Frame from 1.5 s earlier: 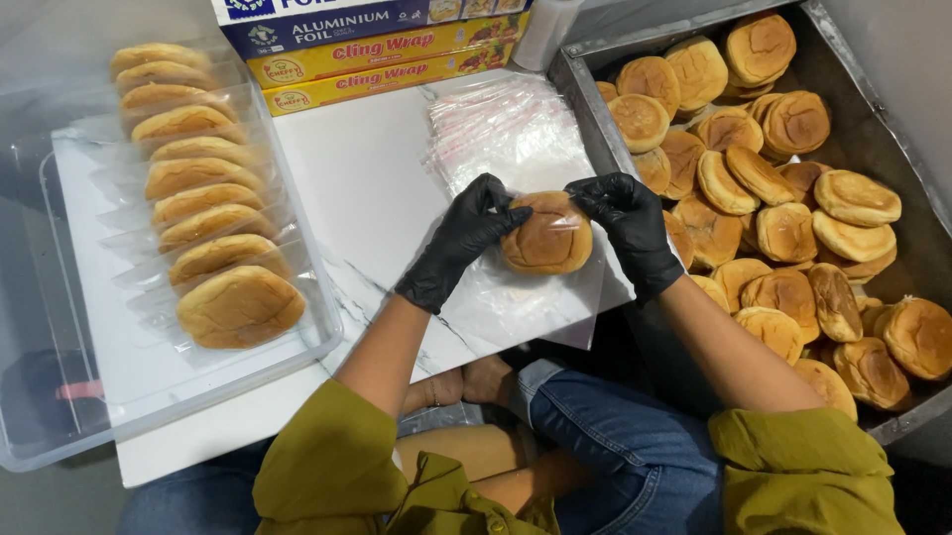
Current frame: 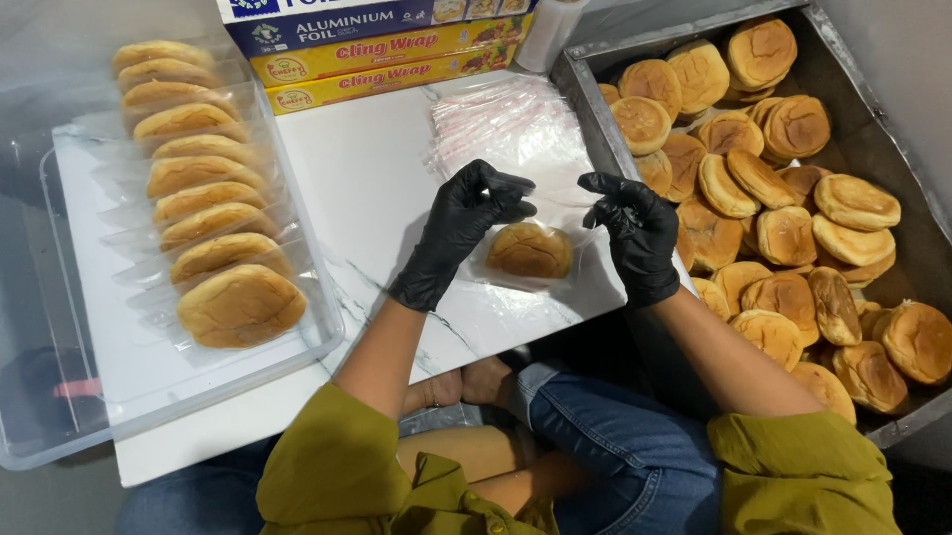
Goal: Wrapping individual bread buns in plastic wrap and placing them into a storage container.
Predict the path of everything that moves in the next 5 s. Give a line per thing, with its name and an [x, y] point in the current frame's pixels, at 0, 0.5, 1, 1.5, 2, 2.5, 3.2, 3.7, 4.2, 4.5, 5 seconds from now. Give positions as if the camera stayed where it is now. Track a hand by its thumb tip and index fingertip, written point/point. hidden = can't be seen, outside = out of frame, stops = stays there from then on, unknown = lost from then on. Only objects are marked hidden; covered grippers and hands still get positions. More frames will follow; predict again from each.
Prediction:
bread bun in clear plastic bag: [530, 251] [519, 254] [514, 251] [512, 252] [515, 250] [548, 230] [538, 202] [532, 191] [535, 186] [553, 196] [568, 178]
left hand: [524, 191]/[508, 189] [512, 182]/[498, 183] [507, 174]/[497, 173] [511, 180]/[499, 179] [516, 183]/[505, 177] [505, 172]/[486, 130] [530, 207]/[525, 168] [525, 182]/[514, 150] [521, 179]/[512, 150] [539, 184]/[532, 153] [510, 183]/[505, 169]
right hand: [597, 199]/[599, 185] [575, 201]/[581, 171] [586, 186]/[587, 190] [563, 220]/[569, 208] [561, 222]/[563, 212] [619, 177]/[624, 185] [586, 192]/[596, 176] [573, 206]/[573, 208] [582, 196]/[585, 176] [569, 216]/[569, 191] [584, 194]/[585, 173]

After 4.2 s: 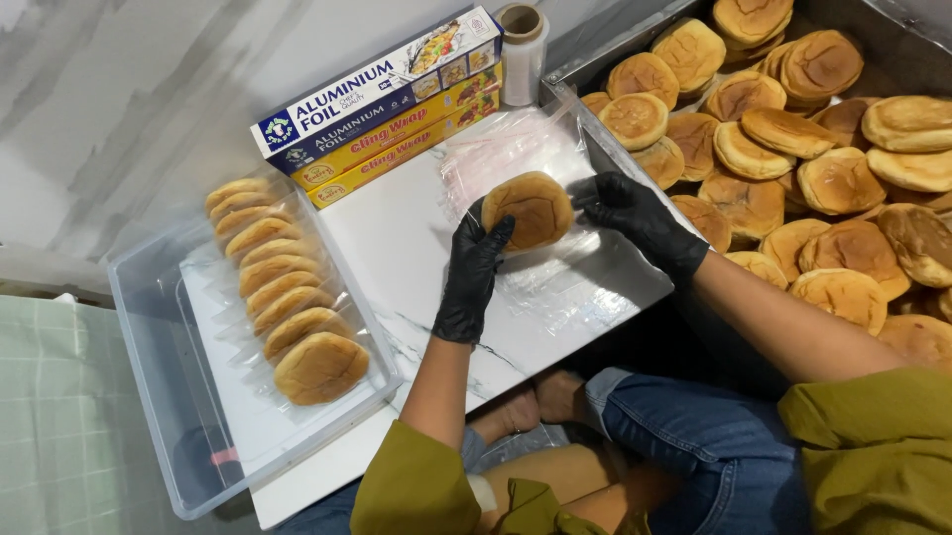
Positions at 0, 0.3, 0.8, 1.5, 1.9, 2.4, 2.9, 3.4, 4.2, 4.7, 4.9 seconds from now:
bread bun in clear plastic bag: [528, 211] [548, 215] [561, 195] [556, 217] [553, 222] [552, 228] [546, 228] [538, 220] [540, 204] stops
left hand: [514, 208]/[503, 185] [530, 209]/[519, 183] [511, 213]/[506, 202] [514, 214]/[500, 215] [511, 214]/[496, 214] [524, 214]/[510, 185] [510, 204]/[519, 196] [501, 206]/[502, 199] [494, 213]/[502, 200] [491, 208]/[495, 206] [488, 202]/[497, 204]
right hand: [569, 209]/[569, 190] [565, 229]/[563, 206] [573, 206]/[575, 186] [566, 215]/[570, 190] [560, 229]/[569, 195] [560, 235]/[567, 197] [572, 193]/[566, 190] [576, 200]/[581, 189] [584, 201]/[578, 181] [584, 186]/[582, 184] [583, 185]/[579, 185]

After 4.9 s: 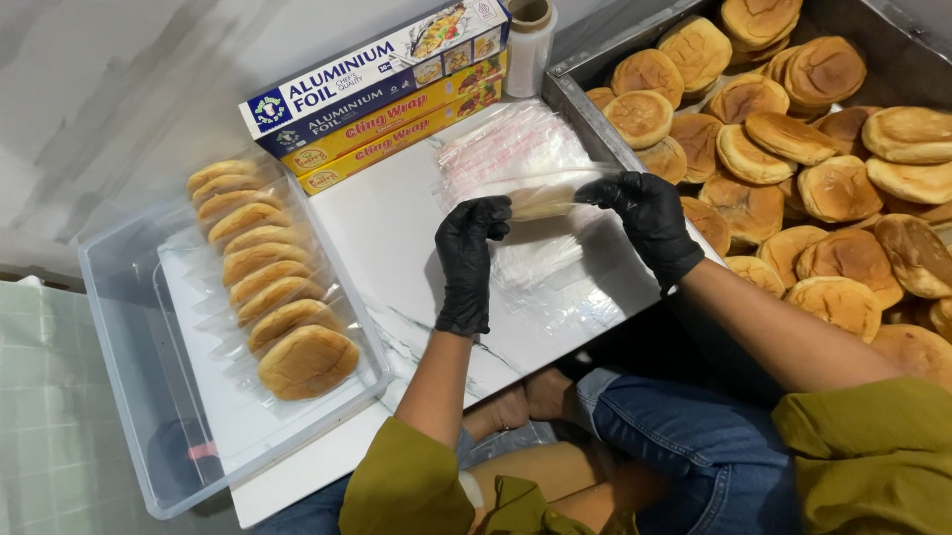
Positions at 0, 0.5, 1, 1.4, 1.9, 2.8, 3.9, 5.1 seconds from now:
bread bun in clear plastic bag: [541, 201] [541, 202] [543, 208] [552, 201] [546, 204] [544, 216] [548, 221] [552, 246]
left hand: [491, 196]/[499, 198] [486, 197]/[482, 189] [484, 208]/[480, 195] [582, 249]/[581, 209] [534, 227]/[548, 198] [535, 222]/[539, 203] [533, 233]/[531, 204] [541, 233]/[524, 203]
right hand: [590, 182]/[586, 182] [589, 188]/[593, 187] [592, 199]/[602, 166] [600, 196]/[609, 163] [596, 186]/[600, 159] [564, 232]/[583, 158] [585, 211]/[587, 201] [549, 245]/[580, 233]

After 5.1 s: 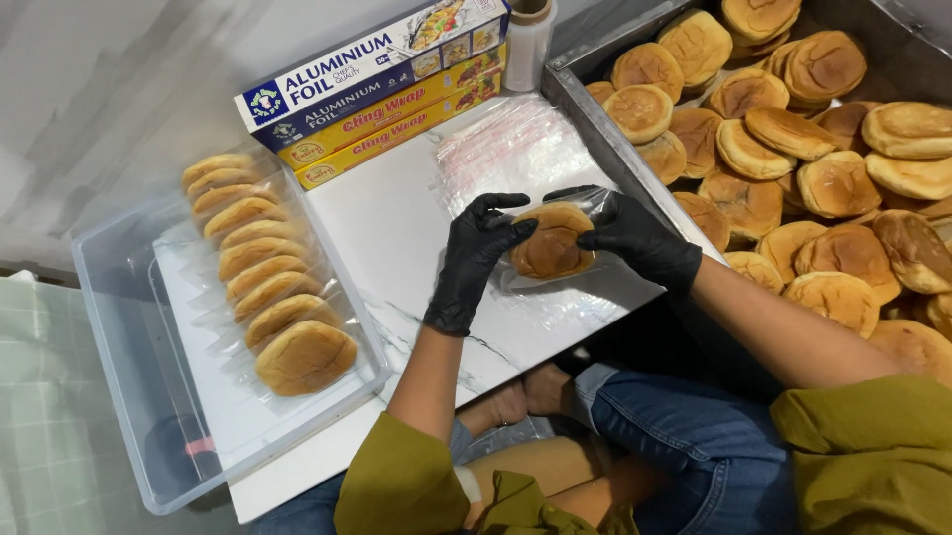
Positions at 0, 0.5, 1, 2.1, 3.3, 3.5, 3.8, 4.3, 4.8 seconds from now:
bread bun in clear plastic bag: [552, 241] [562, 220] [564, 218] [561, 226] [575, 199] [573, 198] [573, 201] [585, 183] [567, 205]
left hand: [540, 228]/[523, 197] [475, 189]/[472, 176] [505, 205]/[499, 162] [496, 196]/[501, 184] [522, 208]/[518, 211] [514, 208]/[517, 209] [510, 204]/[505, 207] [511, 201]/[493, 191] [571, 217]/[558, 190]
right hand: [549, 239]/[580, 227] [565, 216]/[570, 196] [565, 208]/[565, 187] [568, 217]/[573, 201] [580, 196]/[587, 173] [570, 192]/[579, 170] [573, 197]/[583, 175] [583, 175]/[596, 153] [561, 193]/[568, 169]

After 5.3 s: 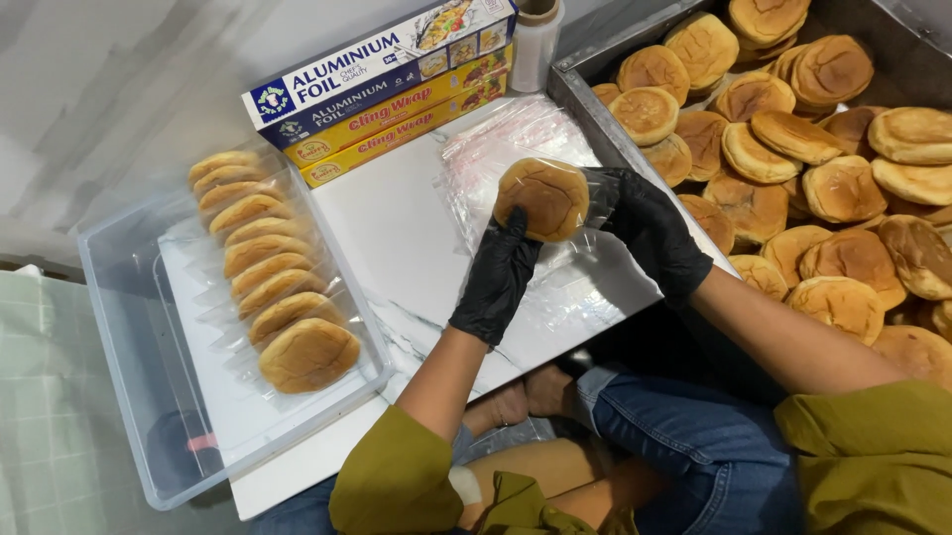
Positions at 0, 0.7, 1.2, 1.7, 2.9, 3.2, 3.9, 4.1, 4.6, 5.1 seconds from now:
bread bun in clear plastic bag: [541, 201] [526, 194] [532, 197] [515, 189] [520, 191] [521, 192] [521, 191] [536, 197] [541, 203] [551, 211]
left hand: [521, 205]/[518, 179] [504, 200]/[502, 178] [508, 200]/[505, 178] [493, 198]/[486, 175] [498, 195]/[488, 172] [499, 197]/[490, 173] [499, 196]/[490, 171] [513, 201]/[504, 177] [520, 202]/[511, 179] [531, 209]/[524, 185]
right hand: [595, 184]/[585, 174] [572, 221]/[577, 192] [578, 220]/[580, 205] [587, 194]/[585, 199] [576, 207]/[576, 197] [570, 213]/[569, 202] [599, 201]/[596, 192] [639, 156]/[630, 158] [602, 187]/[604, 190] [598, 193]/[603, 188]

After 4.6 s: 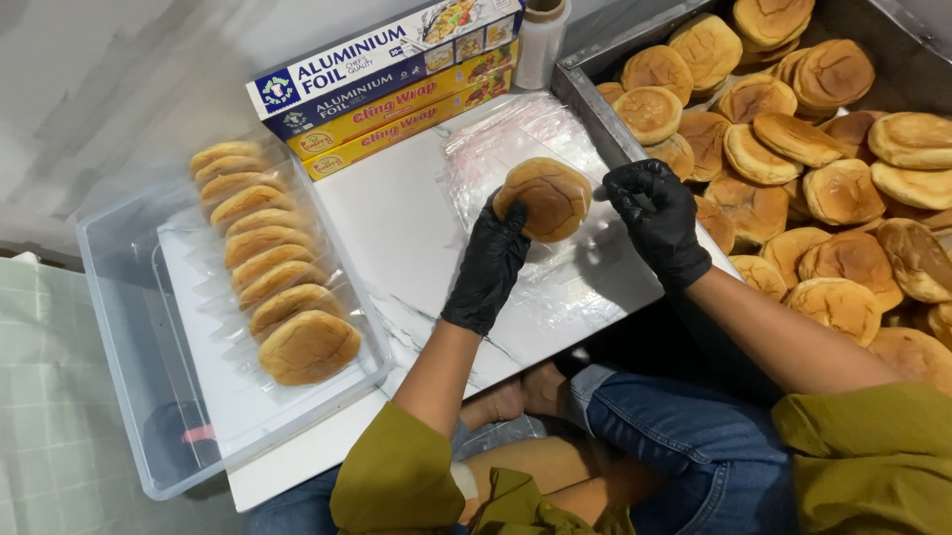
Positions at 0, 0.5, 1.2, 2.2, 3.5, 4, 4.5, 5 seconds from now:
bread bun in clear plastic bag: [544, 199] [554, 207] [553, 207] [547, 203] [567, 217] [563, 220] [563, 221] [584, 245]
left hand: [523, 198]/[514, 174] [534, 205]/[527, 181] [533, 203]/[529, 179] [524, 201]/[520, 178] [563, 208]/[564, 187] [554, 208]/[560, 192] [553, 207]/[559, 193] [579, 231]/[583, 226]
right hand: [606, 184]/[607, 186] [601, 190]/[606, 185] [599, 193]/[608, 196] [599, 196]/[607, 196] [568, 225]/[575, 202] [564, 226]/[570, 210] [569, 225]/[577, 216] [584, 200]/[592, 207]

